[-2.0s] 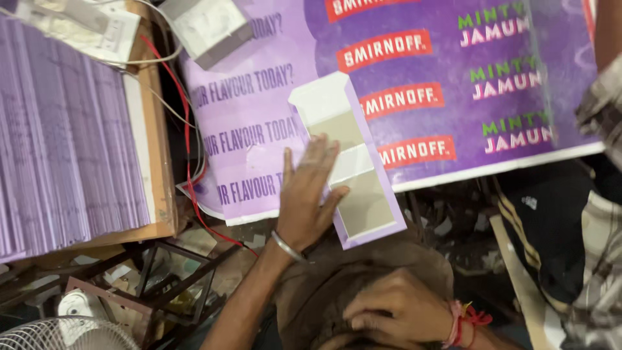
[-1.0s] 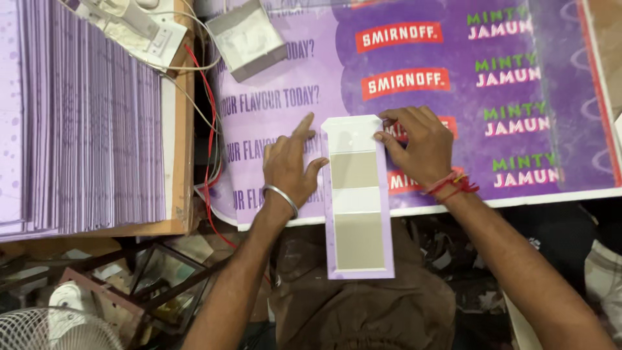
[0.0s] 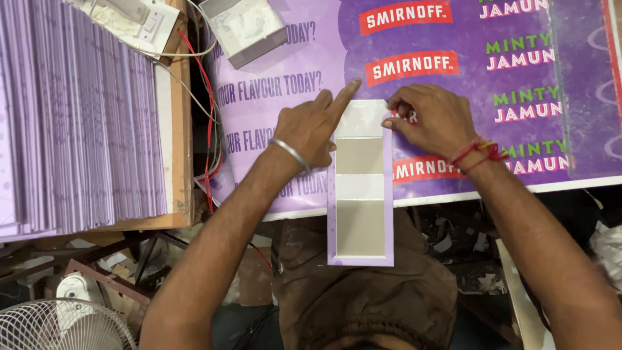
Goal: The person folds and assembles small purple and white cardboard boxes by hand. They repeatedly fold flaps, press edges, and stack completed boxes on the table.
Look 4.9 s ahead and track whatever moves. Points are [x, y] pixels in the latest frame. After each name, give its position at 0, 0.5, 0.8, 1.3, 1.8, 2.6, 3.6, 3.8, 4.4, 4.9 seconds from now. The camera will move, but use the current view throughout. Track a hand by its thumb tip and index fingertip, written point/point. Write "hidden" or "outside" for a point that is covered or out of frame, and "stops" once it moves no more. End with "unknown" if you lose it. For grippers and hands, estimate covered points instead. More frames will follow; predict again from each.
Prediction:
purple-edged cardboard box cover: [360, 185] [374, 195] [364, 183] [367, 184] [369, 190] [481, 27] outside outside hidden hidden
left hand: [327, 149]/[353, 79] [351, 145]/[331, 111] [340, 146]/[330, 113] [345, 135]/[331, 120] [321, 165]/[305, 142] [320, 158]/[299, 128] [324, 159]/[305, 126] stops
right hand: [386, 124]/[397, 112] [379, 135]/[393, 91] [373, 141]/[375, 106] [376, 135]/[371, 116] [377, 137]/[374, 126] [526, 25]/[516, 7] outside outside [317, 28]/outside [245, 68]/[255, 25]

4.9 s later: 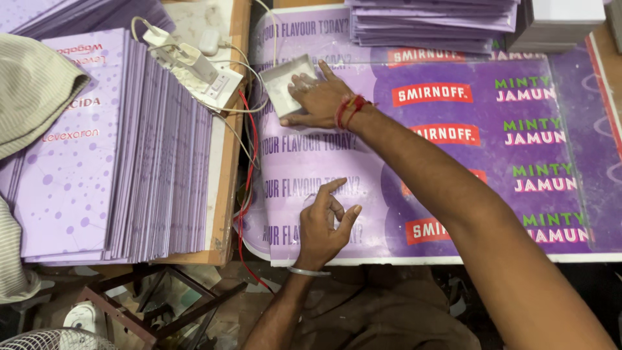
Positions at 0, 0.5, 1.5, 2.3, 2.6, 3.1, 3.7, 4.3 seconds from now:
white and purple box cover with grey panels: hidden hidden hidden [508, 109] [492, 132] [457, 168] [441, 265] [399, 244]
left hand: [358, 206]/[343, 179] [359, 204]/[348, 181] [370, 206]/[363, 192] [364, 204]/[356, 188] [360, 201]/[351, 186] [357, 207]/[348, 193] [392, 270]/[360, 200] [357, 233]/[366, 199]
right hand: [286, 121]/[296, 85] [464, 63]/[481, 24] [431, 120]/[440, 95] [388, 175]/[392, 150] [406, 227]/[424, 179] [430, 267]/[425, 226] [399, 338]/[390, 314] [406, 244]/[391, 196]

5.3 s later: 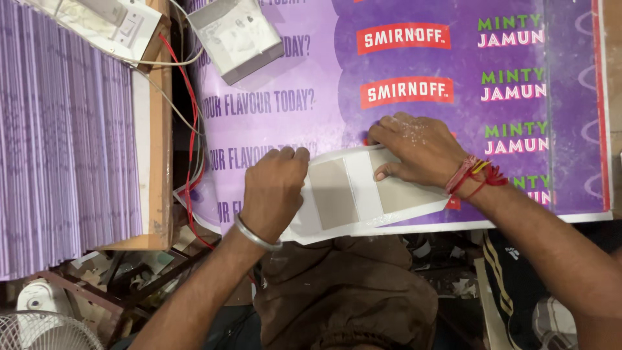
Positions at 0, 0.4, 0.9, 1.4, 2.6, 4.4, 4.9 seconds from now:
white and purple box cover with grey panels: [362, 190] [364, 185] [369, 189] [361, 194] [359, 215] hidden hidden
left hand: [295, 175]/[301, 161] [329, 180]/[320, 154] [330, 181]/[323, 152] [321, 167]/[319, 150] [352, 207]/[300, 180] [403, 178]/[405, 172] [413, 168]/[409, 167]
right hand: [373, 182]/[373, 139] [378, 175]/[371, 135] [384, 181]/[382, 141] [381, 177]/[388, 152] [372, 194]/[376, 178] unknown

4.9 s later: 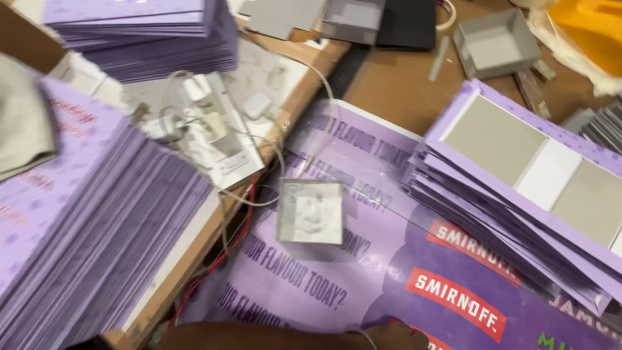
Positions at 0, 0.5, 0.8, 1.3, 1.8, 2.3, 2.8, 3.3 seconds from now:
left hand: outside/[413, 345] outside outside outside/[334, 322] [317, 349]/[326, 321] outside/[326, 324] stops

